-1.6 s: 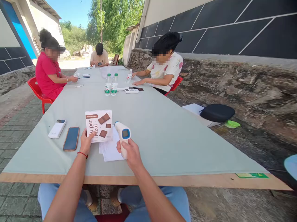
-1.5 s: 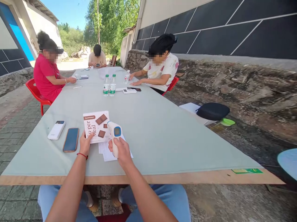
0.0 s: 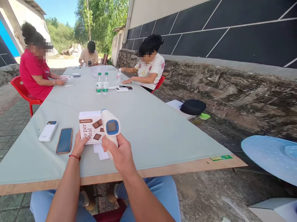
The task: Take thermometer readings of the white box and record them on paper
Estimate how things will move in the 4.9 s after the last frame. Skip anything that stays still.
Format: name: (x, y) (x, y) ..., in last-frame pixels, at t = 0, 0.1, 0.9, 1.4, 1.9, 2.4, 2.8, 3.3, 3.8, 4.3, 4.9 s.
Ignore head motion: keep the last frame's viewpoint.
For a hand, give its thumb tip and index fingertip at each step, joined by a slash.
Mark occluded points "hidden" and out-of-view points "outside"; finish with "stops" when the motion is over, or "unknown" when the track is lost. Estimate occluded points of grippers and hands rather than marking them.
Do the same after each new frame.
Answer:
white Super Meal box: (91, 127) (93, 127) (88, 121) (90, 120) (95, 119) stops
white and blue infrared thermometer: (110, 131) (118, 134) (136, 140) stops
black pen: (117, 145) (117, 145) (117, 145) (111, 143) (122, 152) (119, 150) (117, 150) (118, 151) (118, 151) (119, 151) (120, 150)
left hand: (89, 136)/(86, 130) (90, 137)/(86, 130) (86, 132)/(77, 125) (92, 134)/(77, 125) (100, 142)/(80, 125) stops
right hand: (103, 139)/(103, 139) (109, 145)/(106, 140) (123, 141)/(123, 137) (113, 145)/(109, 139) (111, 150)/(110, 147) (108, 152)/(108, 152) (108, 152)/(108, 153) (108, 152)/(108, 153) (109, 152)/(109, 153) (109, 152)/(109, 152) (111, 151)/(111, 151)

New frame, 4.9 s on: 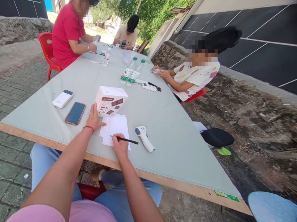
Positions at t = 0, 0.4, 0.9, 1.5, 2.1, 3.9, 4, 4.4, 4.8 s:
white Super Meal box: (111, 101) (111, 101) (106, 103) (104, 108) (106, 108) (103, 98) stops
white and blue infrared thermometer: (144, 138) (144, 138) (144, 138) (137, 132) (110, 131) (144, 133) stops
black pen: (124, 139) (125, 140) (121, 136) (117, 130) hidden (117, 131) (117, 126) (123, 138) (122, 141)
right hand: (115, 137)/(114, 137) (115, 137)/(114, 137) (126, 131)/(120, 125) (131, 135)/(128, 136) (105, 131)/(104, 133) (118, 129)/(120, 123) (118, 131)/(117, 123) (118, 132)/(117, 131) (112, 136)/(111, 135)

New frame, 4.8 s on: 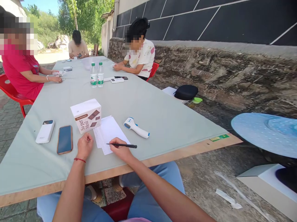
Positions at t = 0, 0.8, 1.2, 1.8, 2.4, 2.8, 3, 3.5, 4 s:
white Super Meal box: (86, 115) (86, 115) (86, 115) (86, 115) (86, 115) (86, 116) (86, 116) (91, 124) (95, 125)
white and blue infrared thermometer: (136, 128) (136, 128) (136, 128) (136, 128) (136, 128) (132, 126) (133, 127) (114, 127) (108, 130)
black pen: (122, 145) (119, 145) (119, 145) (120, 145) (120, 143) (114, 138) (114, 138) hidden hidden
left hand: (90, 140)/(90, 141) (90, 140)/(90, 142) (90, 140)/(90, 142) (90, 140)/(90, 142) (84, 132)/(77, 131) unknown
right hand: (111, 146)/(110, 145) (110, 145)/(109, 147) (110, 145)/(109, 147) (111, 145)/(110, 146) (118, 136)/(111, 134) (127, 129)/(125, 122) (131, 130)/(133, 129) (111, 129)/(106, 136) (104, 131)/(104, 138)

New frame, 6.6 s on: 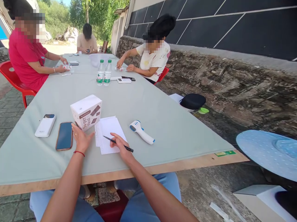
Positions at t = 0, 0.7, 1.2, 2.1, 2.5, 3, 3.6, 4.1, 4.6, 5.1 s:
white and blue infrared thermometer: (141, 133) (141, 133) (141, 133) (141, 133) (141, 133) (141, 133) (141, 133) (141, 133) (141, 133) (136, 128)
black pen: (118, 144) (119, 143) (120, 143) (120, 143) (121, 142) (121, 143) (122, 142) (122, 142) (125, 144) (121, 138)
right hand: (116, 138)/(111, 138) (110, 143)/(110, 145) (110, 143)/(110, 145) (110, 144)/(111, 145) (111, 143)/(112, 145) (111, 144)/(111, 145) (112, 142)/(112, 143) (112, 143)/(112, 144) (118, 137)/(113, 134) (130, 130)/(133, 123)

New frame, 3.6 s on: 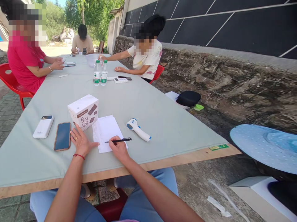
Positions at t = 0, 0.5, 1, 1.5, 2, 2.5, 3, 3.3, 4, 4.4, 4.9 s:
white Super Meal box: (83, 112) (83, 112) (83, 112) (80, 115) (97, 123) (100, 126) (100, 127) (88, 118) (82, 114) (84, 113) (84, 113)
white and blue infrared thermometer: (138, 129) (138, 129) (138, 129) (134, 127) (133, 134) (111, 130) (112, 129) (114, 129) (128, 122) (138, 126) (138, 126)
black pen: (118, 141) (118, 141) (121, 142) (116, 137) (116, 137) (116, 137) (116, 137) (116, 137) (116, 137) (116, 137) (115, 134)
right hand: (110, 141)/(110, 143) (110, 142)/(111, 144) (116, 136)/(111, 134) (128, 129)/(130, 122) (126, 138)/(123, 139) (106, 131)/(105, 137) unknown

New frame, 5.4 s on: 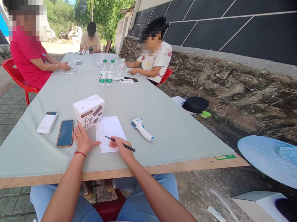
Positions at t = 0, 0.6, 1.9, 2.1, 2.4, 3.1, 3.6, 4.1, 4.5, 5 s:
white Super Meal box: (89, 112) (89, 112) (89, 112) (89, 112) (89, 112) (89, 112) (89, 112) (88, 112) (87, 112) (95, 120)
white and blue infrared thermometer: (142, 129) (142, 129) (142, 129) (142, 129) (142, 129) (142, 129) (142, 129) (142, 129) (138, 127) (121, 140)
black pen: (120, 143) (121, 147) (121, 148) (122, 147) (122, 147) (122, 148) (122, 147) (114, 140) (108, 139) hidden
right hand: (114, 138)/(110, 139) (111, 146)/(108, 147) (112, 147)/(109, 148) (112, 146)/(110, 148) (112, 145)/(110, 147) (112, 146)/(111, 148) (113, 146)/(112, 148) (119, 138)/(111, 130) (136, 132)/(141, 128) (113, 144)/(111, 147)

